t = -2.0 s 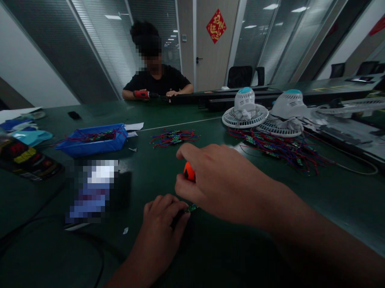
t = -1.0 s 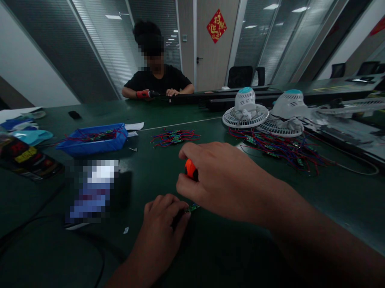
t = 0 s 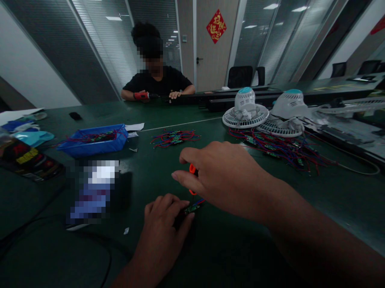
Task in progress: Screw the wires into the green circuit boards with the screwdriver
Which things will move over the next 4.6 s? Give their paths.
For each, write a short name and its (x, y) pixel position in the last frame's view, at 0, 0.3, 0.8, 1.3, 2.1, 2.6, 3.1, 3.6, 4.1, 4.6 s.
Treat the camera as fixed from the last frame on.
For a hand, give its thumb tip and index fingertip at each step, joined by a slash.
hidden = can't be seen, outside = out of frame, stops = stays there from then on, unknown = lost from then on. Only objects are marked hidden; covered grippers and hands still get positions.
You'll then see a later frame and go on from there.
right hand: (178, 170)/(189, 171) (185, 173)/(180, 156) (185, 175)/(188, 172) (187, 174)/(189, 171) (182, 170)/(187, 167) (186, 180)/(187, 170) (187, 177)/(188, 172) (188, 178)/(189, 177) (186, 180)/(189, 172) (191, 175)/(193, 169)

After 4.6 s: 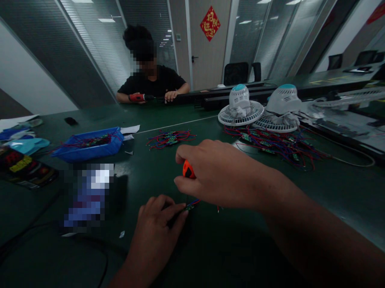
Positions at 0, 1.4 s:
orange and black screwdriver: (189, 171) (202, 163)
right hand: (180, 176)/(184, 170) (195, 152)/(192, 149)

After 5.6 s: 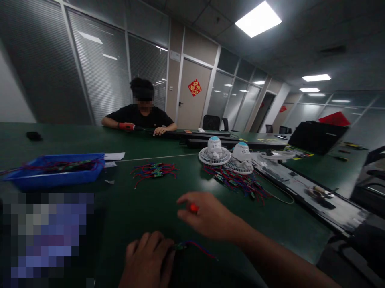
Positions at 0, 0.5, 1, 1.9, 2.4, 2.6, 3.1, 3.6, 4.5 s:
orange and black screwdriver: (193, 209) (185, 209) (184, 207) (180, 211) (180, 217) (180, 219) (187, 203) (189, 207) (187, 206)
left hand: (169, 252)/(176, 248) (173, 253)/(179, 246) (175, 251)/(180, 249) (173, 253)/(177, 257) (172, 251)/(177, 257) (172, 250)/(177, 251) stops
right hand: (180, 216)/(176, 208) (176, 193)/(172, 193) (175, 195)/(170, 195) (174, 192)/(171, 200) (170, 190)/(168, 207) (168, 195)/(180, 214) (175, 203)/(178, 198) (169, 207)/(187, 215) (170, 208)/(183, 209)

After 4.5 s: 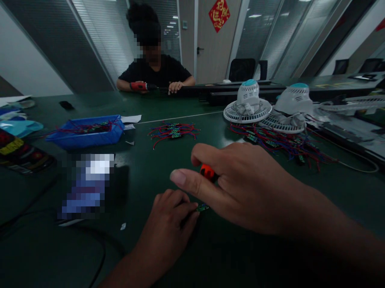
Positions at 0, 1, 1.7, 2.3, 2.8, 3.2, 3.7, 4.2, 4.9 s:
right hand: (179, 174)/(202, 176) (182, 172)/(203, 177) (191, 175)/(200, 176) (193, 174)/(199, 176) (192, 179)/(196, 177) (192, 175)/(194, 171) (191, 177)/(198, 174) (193, 178)/(192, 162) (190, 176)/(199, 175)

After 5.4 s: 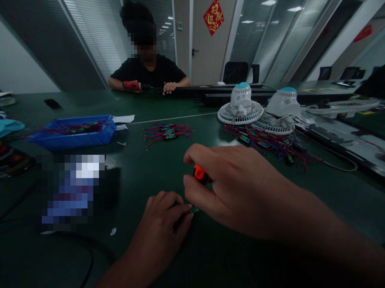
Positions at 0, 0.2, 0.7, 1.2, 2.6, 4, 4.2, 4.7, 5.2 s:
orange and black screwdriver: (200, 174) (201, 176) (201, 173) (204, 177) (204, 173) (217, 160) (208, 197) (206, 202) (209, 199)
left hand: (187, 213)/(193, 214) (187, 213)/(193, 213) (187, 213)/(194, 213) (187, 212)/(193, 212) (186, 214)/(193, 213) (184, 210)/(191, 206) (183, 209)/(190, 206) (184, 209)/(192, 205) (184, 210)/(193, 207)
right hand: (187, 177)/(192, 174) (169, 180)/(199, 181) (188, 178)/(186, 166) (180, 175)/(198, 184) (187, 177)/(186, 157) (209, 169)/(199, 170) (202, 208)/(199, 200) (203, 211)/(204, 209) (203, 209)/(196, 203)

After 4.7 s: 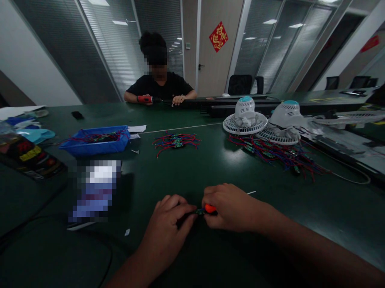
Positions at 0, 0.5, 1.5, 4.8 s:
orange and black screwdriver: (212, 209) (215, 206) (211, 209) (230, 174)
green circuit board with red and blue wires: (200, 211) (201, 213) (199, 214) (222, 178)
left hand: (191, 215)/(199, 211) (191, 216)/(200, 214) (193, 217)/(199, 218) (197, 220)/(204, 211)
right hand: (210, 217)/(210, 216) (209, 215)/(202, 209) (207, 215)/(205, 216) (227, 183)/(225, 176)

